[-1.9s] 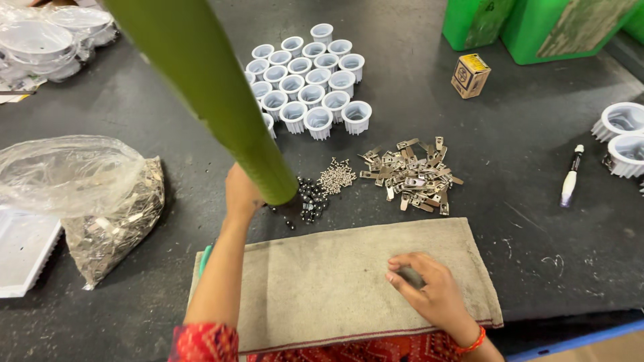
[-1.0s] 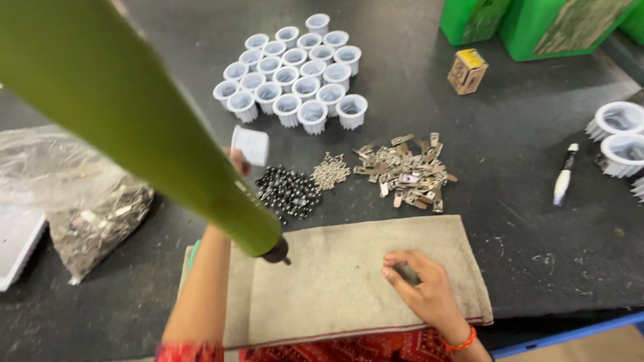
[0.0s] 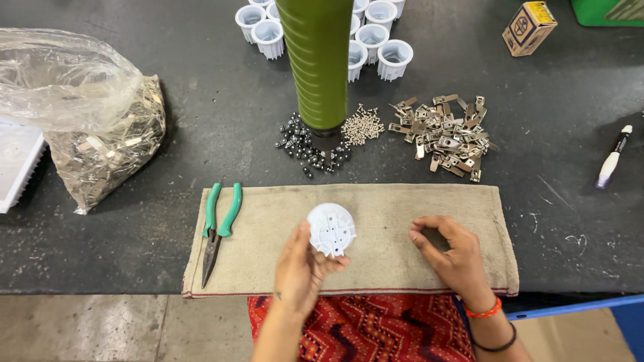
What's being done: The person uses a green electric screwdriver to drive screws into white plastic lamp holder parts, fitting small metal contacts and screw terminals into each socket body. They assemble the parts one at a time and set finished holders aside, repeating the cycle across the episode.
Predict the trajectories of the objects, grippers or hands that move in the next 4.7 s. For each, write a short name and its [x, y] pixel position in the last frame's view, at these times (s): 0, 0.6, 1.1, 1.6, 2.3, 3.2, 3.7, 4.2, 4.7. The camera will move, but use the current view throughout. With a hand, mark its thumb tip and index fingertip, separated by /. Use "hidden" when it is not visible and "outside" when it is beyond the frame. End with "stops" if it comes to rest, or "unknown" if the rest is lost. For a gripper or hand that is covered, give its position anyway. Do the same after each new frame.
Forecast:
green electric screwdriver: [317, 55] [317, 55] [317, 55] [317, 55] [317, 55] [317, 55] [347, 93] [459, 94] [471, 97]
white plastic lamp holder: [331, 229] [358, 235] [352, 230] [355, 231] [356, 230] [362, 230] stops
small black screw terminal: hidden hidden hidden hidden [367, 174] [356, 220] stops
left hand: [302, 224]/[325, 224] [354, 262]/[356, 247] [365, 247]/[339, 212] [366, 247]/[340, 208] [367, 246]/[341, 207] [358, 226]/[354, 216] [361, 230]/[358, 221] [361, 224]/[361, 217] [356, 225]/[353, 218]
right hand: [411, 235]/[416, 222] [355, 254]/[360, 207] [363, 241]/[357, 201] [350, 149]/[347, 135] [361, 180]/[362, 173] [381, 199]/[378, 181] [309, 65]/[316, 66] [397, 145]/[404, 121] [389, 163]/[404, 139]

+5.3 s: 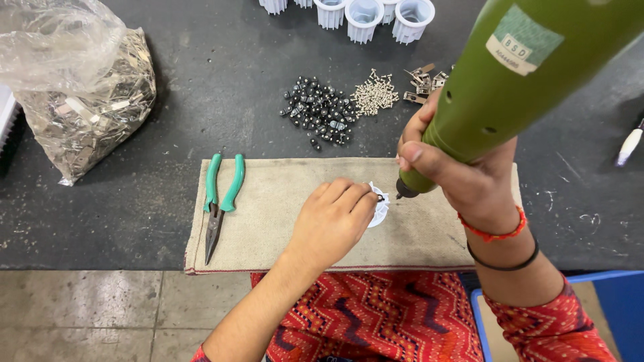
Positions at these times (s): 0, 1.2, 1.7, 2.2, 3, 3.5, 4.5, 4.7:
green electric screwdriver: [513, 75] [504, 80] [503, 76] [505, 76] [526, 87] [512, 88] [497, 86] [492, 73]
white plastic lamp holder: [377, 206] [374, 204] [376, 204] [380, 204] [359, 197] stops
small black screw terminal: [378, 198] [370, 198] [376, 200] [378, 195] [337, 180] [326, 173] [325, 170] [322, 167]
left hand: [370, 210]/[371, 198] [365, 210]/[364, 200] [370, 214]/[369, 205] [374, 206]/[367, 197] [337, 185]/[333, 176] [329, 177]/[325, 169] [325, 176]/[325, 165] [323, 174]/[321, 162]
right hand: [410, 144]/[429, 119] [396, 151]/[416, 125] [398, 149]/[418, 122] [400, 148]/[421, 123] [404, 148]/[425, 121] [395, 152]/[416, 126] [376, 155]/[399, 129] [371, 154]/[392, 120]

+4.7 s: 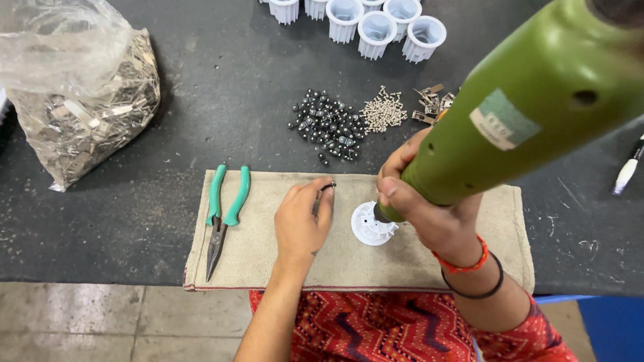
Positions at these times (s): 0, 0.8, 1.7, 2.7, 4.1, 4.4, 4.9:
green electric screwdriver: [513, 111] [553, 118] [552, 118] [561, 122] [531, 129] [528, 119] [531, 106]
white plastic lamp holder: [372, 224] [388, 228] stops
small black screw terminal: [329, 185] [382, 217] stops
left hand: [330, 192]/[328, 180] [379, 228]/[380, 218] [376, 227]/[377, 216] [373, 231]/[378, 222] [381, 226]/[375, 222] stops
right hand: [388, 183]/[412, 152] [421, 180]/[447, 152] [413, 178]/[442, 154] [415, 180]/[445, 155] [405, 183]/[430, 157] [402, 178]/[424, 152] [406, 179]/[429, 148]

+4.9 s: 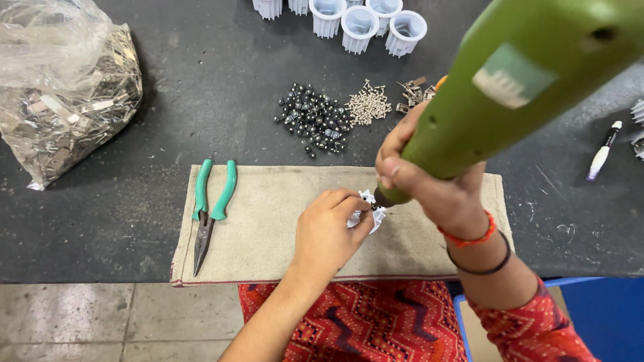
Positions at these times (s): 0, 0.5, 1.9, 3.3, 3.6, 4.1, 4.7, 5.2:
green electric screwdriver: [503, 85] [529, 102] [529, 109] [525, 98] [521, 98] [515, 110] [545, 39] [328, 3]
white plastic lamp holder: [371, 213] [364, 214] [364, 213] [358, 212] [358, 212] [358, 211] [361, 219] [373, 232]
small black screw terminal: [372, 206] [367, 208] [368, 207] [361, 206] [361, 206] [361, 206] [356, 199] [358, 213]
left hand: [371, 216]/[366, 209] [375, 233]/[356, 188] [376, 232]/[358, 189] [376, 227]/[352, 188] [377, 227]/[352, 189] [378, 227]/[353, 188] [375, 227]/[350, 191] [382, 241]/[357, 199]
right hand: [389, 162]/[410, 131] [396, 163]/[420, 138] [393, 168]/[417, 141] [390, 162]/[416, 136] [396, 161]/[436, 114] [382, 171]/[403, 141] [444, 119]/[460, 75] [532, 305]/[537, 268]

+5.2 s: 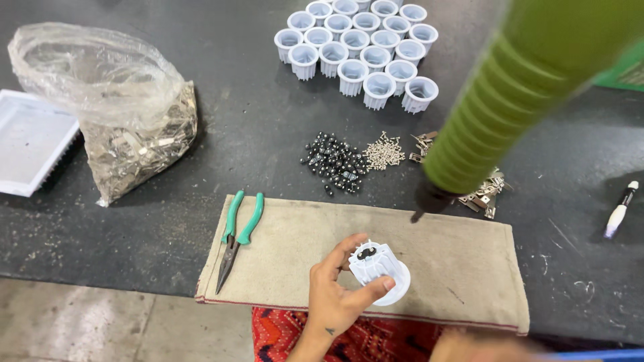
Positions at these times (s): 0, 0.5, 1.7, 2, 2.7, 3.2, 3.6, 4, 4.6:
white plastic lamp holder: [379, 271] [378, 263] [353, 251] [351, 246] [359, 245] [360, 245] [361, 246] [366, 249] [366, 248]
small black screw terminal: [366, 252] [356, 265] hidden hidden hidden hidden hidden hidden hidden
flat metal contact clip: hidden hidden hidden hidden hidden [430, 210] [415, 251] [413, 248] [369, 246]
left hand: [387, 281]/[366, 239] [389, 280]/[359, 235] [361, 270]/[340, 229] [367, 262]/[342, 240] [377, 259]/[353, 241] [378, 260]/[351, 228] [379, 263]/[353, 222] [381, 267]/[357, 225] [378, 265]/[359, 223]
right hand: [526, 354]/[530, 316] outside [385, 275]/[389, 258] [385, 273]/[389, 259] [444, 200]/[438, 191] [434, 219]/[432, 213] [435, 252]/[434, 241] [420, 261]/[420, 246] [378, 261]/[380, 246]

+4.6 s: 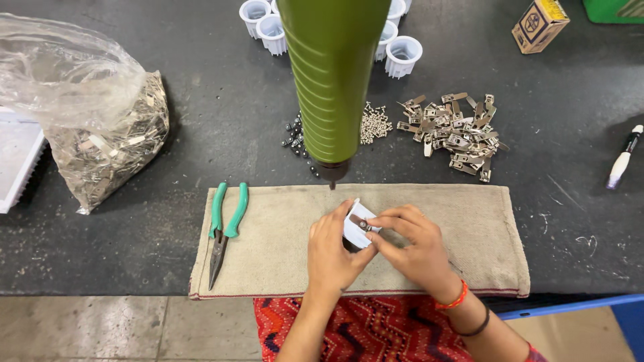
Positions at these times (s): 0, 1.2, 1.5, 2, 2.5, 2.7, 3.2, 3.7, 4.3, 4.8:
left hand: [373, 241]/[349, 200] [376, 238]/[358, 195] stops
right hand: [372, 237]/[372, 221] [372, 230]/[373, 218] [370, 229]/[372, 217] [360, 121]/[353, 105] [348, 141]/[339, 117] [372, 159]/[365, 142] [346, 185]/[331, 125] [420, 137]/[421, 134] [408, 146]/[411, 140] [406, 149]/[404, 140]

